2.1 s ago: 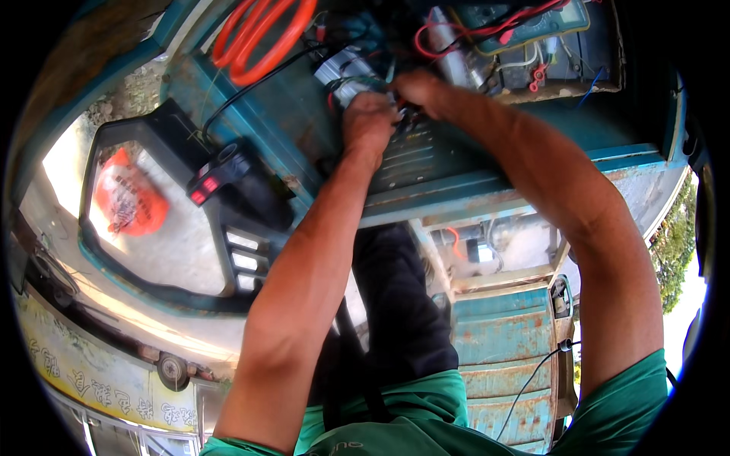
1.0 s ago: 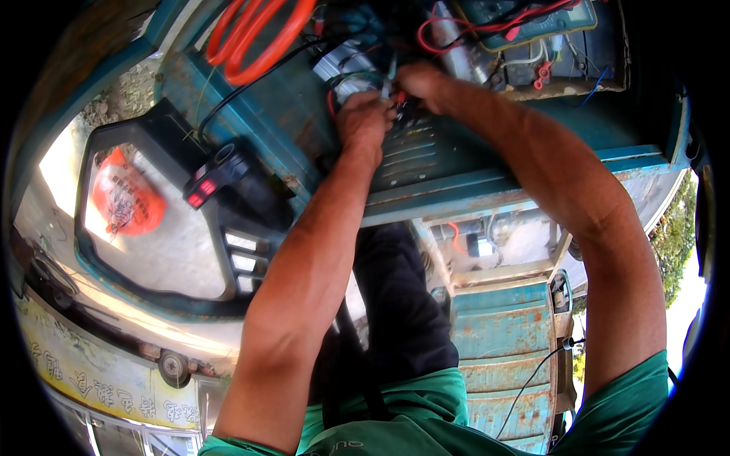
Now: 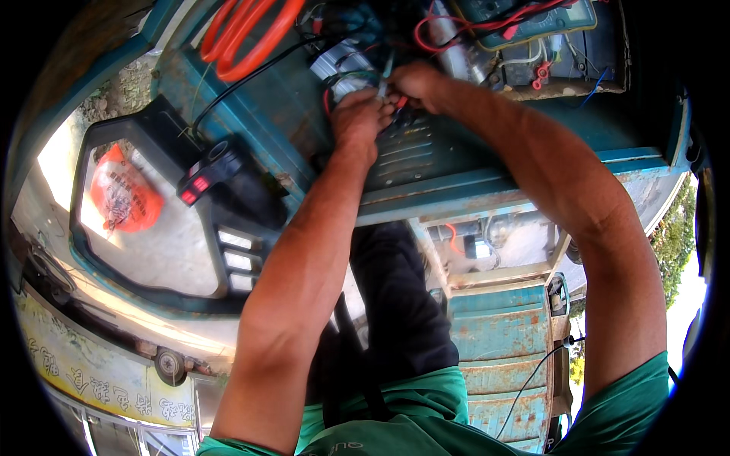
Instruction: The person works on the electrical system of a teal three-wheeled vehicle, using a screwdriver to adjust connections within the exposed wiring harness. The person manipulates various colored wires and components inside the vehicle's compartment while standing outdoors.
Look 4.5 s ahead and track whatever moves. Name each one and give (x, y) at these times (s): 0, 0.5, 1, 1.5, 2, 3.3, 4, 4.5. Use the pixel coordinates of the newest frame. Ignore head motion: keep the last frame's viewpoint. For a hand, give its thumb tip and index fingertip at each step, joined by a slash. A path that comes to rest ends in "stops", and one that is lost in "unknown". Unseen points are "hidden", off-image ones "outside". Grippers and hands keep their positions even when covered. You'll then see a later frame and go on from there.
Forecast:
bundle of colored wires with connectors: (394, 100) (393, 99) (394, 100) (394, 100) (394, 101) (391, 99) (376, 118) (387, 110)
left hand: (380, 98)/(375, 92) (383, 98)/(376, 93) (381, 98)/(376, 92) (382, 97)/(377, 90) (380, 96)/(377, 92) (382, 98)/(372, 97) (380, 135)/(372, 118) unknown
right hand: (384, 76)/(385, 90) (382, 75)/(383, 88) (383, 75)/(383, 88) (385, 77)/(384, 87) (384, 80)/(384, 90) (381, 83)/(384, 94) (528, 132)/(490, 106) (640, 140)/(628, 142)

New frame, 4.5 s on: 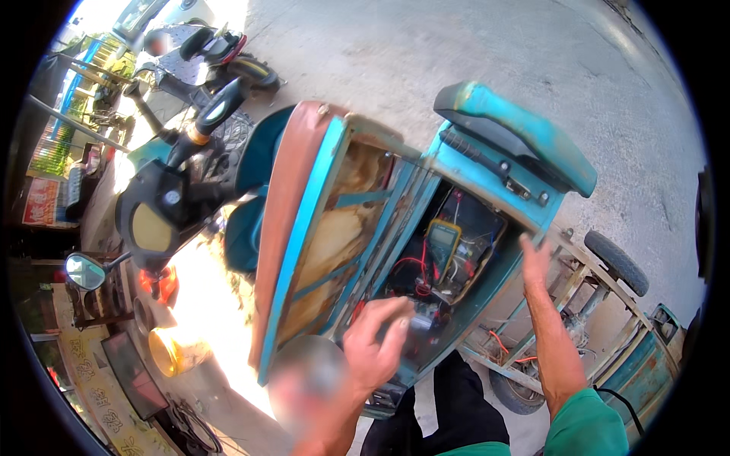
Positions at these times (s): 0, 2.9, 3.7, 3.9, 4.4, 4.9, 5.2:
left hand: (400, 320)/(401, 301) (205, 113)/(200, 103) (257, 94)/(239, 85) (228, 101)/(224, 89) (207, 151)/(207, 100) stops

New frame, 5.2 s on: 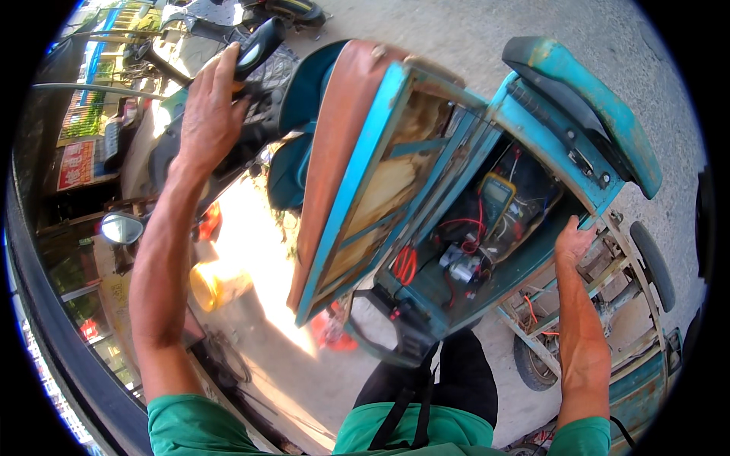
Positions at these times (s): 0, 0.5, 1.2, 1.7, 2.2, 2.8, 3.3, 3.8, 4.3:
left hand: (240, 94)/(237, 45) (239, 94)/(237, 45) (241, 88)/(236, 39) (231, 85)/(225, 45) (229, 83)/(218, 47) (230, 78)/(216, 47) (226, 80)/(217, 46) (226, 84)/(220, 47) (246, 101)/(238, 54)

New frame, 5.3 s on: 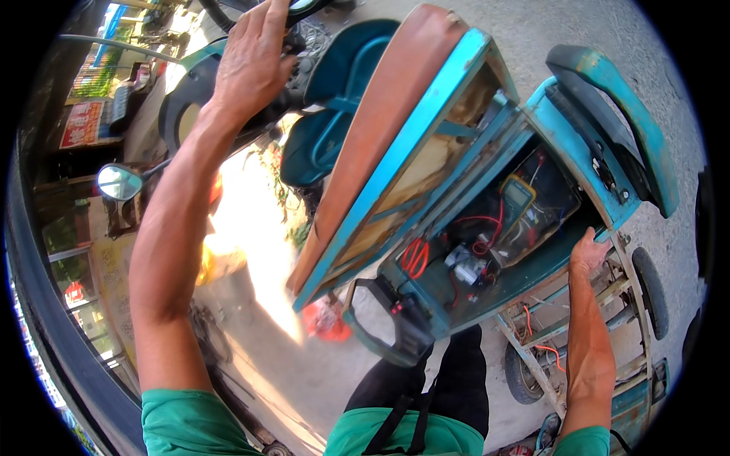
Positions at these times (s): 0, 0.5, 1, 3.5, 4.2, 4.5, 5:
left hand: (288, 70)/(293, 8) (293, 64)/(299, 9) (293, 60)/(300, 8) (261, 263)/(253, 225) (467, 288)/(469, 286) (467, 262)/(470, 263) (472, 261)/(474, 262)
right hand: (594, 227)/(606, 234) (594, 227)/(607, 233) (593, 226)/(606, 233) (593, 226)/(605, 235) (597, 217)/(602, 223) (604, 217)/(605, 220) (604, 214)/(605, 217)

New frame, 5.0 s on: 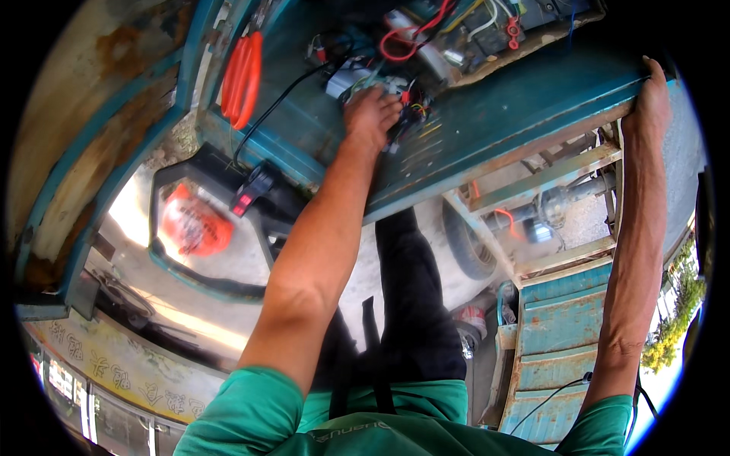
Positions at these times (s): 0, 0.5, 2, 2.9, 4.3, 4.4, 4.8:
left hand: (378, 86)/(380, 89) (401, 109)/(401, 109) (408, 113)/(404, 108) (397, 113)/(398, 108) (404, 111)/(397, 113) (407, 111)/(397, 111) (404, 104)/(395, 108)
right hand: (645, 55)/(635, 59) (645, 57)/(637, 62) (484, 165)/(466, 122) (438, 131)/(434, 126) (400, 99)/(405, 112) (400, 98)/(405, 110) (395, 95)/(402, 108)

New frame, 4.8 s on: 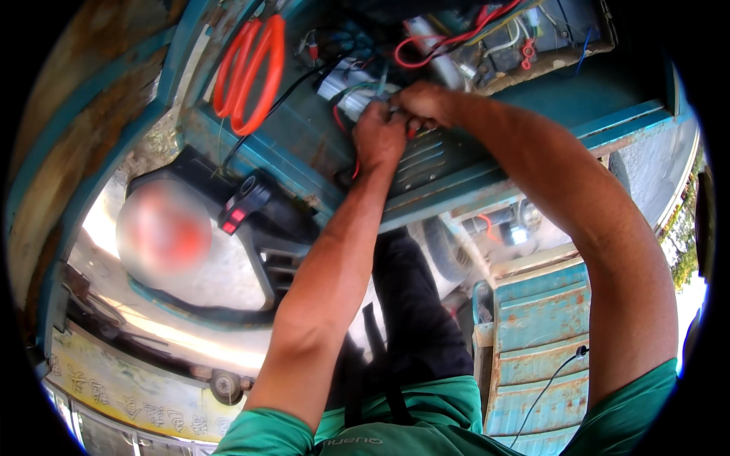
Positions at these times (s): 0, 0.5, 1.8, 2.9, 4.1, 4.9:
bundle of colored wires with connectors: (401, 114) (412, 112) (399, 115) (390, 119) (376, 127) (380, 133)
left hand: (402, 111)/(390, 114) (414, 118)/(396, 123) (398, 119)/(387, 118) (419, 141)/(404, 109) unknown
right hand: (391, 100)/(398, 114) (402, 98)/(405, 108) (394, 86)/(395, 102) (381, 126)/(382, 117) (380, 136)/(380, 126) (384, 139)/(384, 128)

